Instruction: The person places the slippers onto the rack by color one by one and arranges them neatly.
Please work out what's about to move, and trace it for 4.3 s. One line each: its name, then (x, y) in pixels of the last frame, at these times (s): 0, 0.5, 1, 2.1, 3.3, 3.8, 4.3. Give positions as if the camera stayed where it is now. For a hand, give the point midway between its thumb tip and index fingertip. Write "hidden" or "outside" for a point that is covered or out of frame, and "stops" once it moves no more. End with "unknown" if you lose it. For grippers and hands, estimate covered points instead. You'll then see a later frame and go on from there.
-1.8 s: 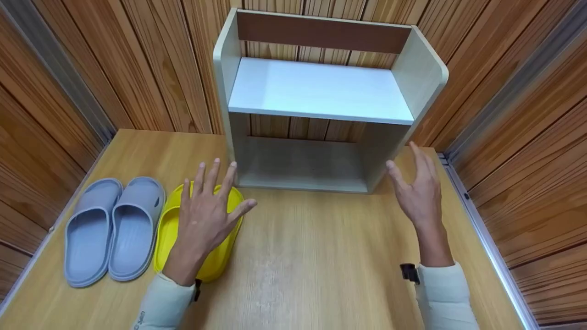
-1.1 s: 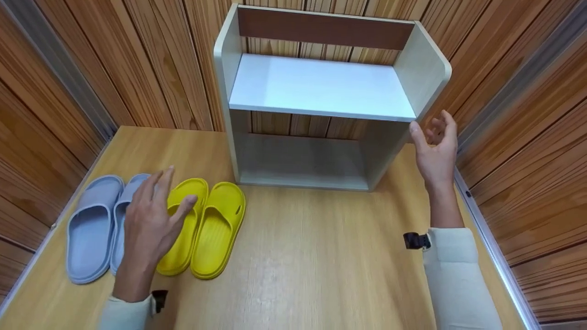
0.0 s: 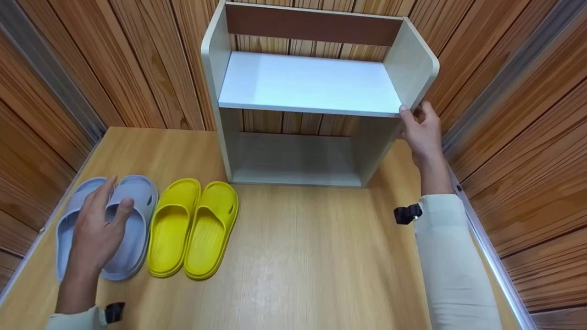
left hand: (125, 186) (89, 188) (61, 197) (71, 219) unknown
right hand: (411, 101) (410, 105) (408, 106) (407, 107) (404, 110) stops

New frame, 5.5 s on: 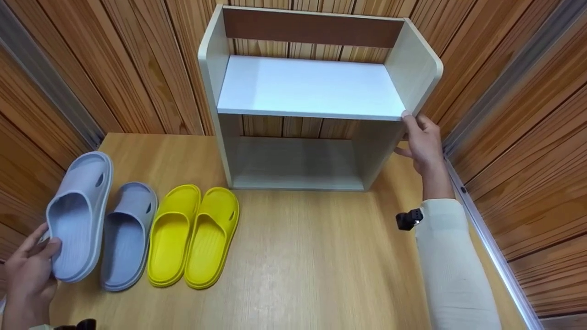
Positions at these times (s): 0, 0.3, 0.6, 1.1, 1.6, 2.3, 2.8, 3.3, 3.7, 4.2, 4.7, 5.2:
gray-blue slipper: (79, 215) (87, 208) (92, 200) (101, 188) (108, 183) (127, 180) (151, 181) (169, 180) (191, 174) (214, 159) (224, 144) (238, 125)
left hand: (60, 229) (72, 221) (75, 216) (81, 203) (87, 200) (105, 197) (125, 194) (142, 189) (164, 179) (187, 164) (199, 149) (215, 131)

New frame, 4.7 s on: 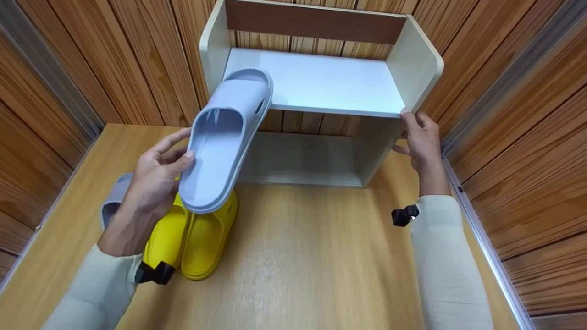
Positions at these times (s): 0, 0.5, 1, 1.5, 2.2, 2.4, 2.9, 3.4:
gray-blue slipper: (224, 136) (238, 117) (247, 102) (249, 96) (250, 90) stops
left hand: (198, 140) (214, 123) (226, 108) (229, 99) (230, 95) (231, 95) (229, 97) (214, 116)

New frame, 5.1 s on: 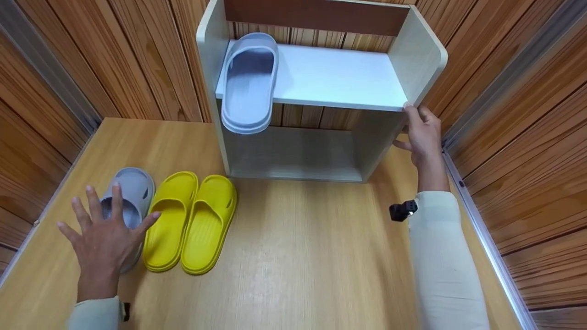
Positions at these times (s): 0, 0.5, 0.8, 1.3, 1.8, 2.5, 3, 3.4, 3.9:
gray-blue slipper: (128, 213) (128, 213) (128, 213) (117, 218) (116, 219) (110, 221) (99, 205) (97, 188) (102, 175)
left hand: (141, 199) (125, 205) (117, 208) (121, 217) (124, 219) (120, 219) (110, 207) (111, 193) (118, 183)

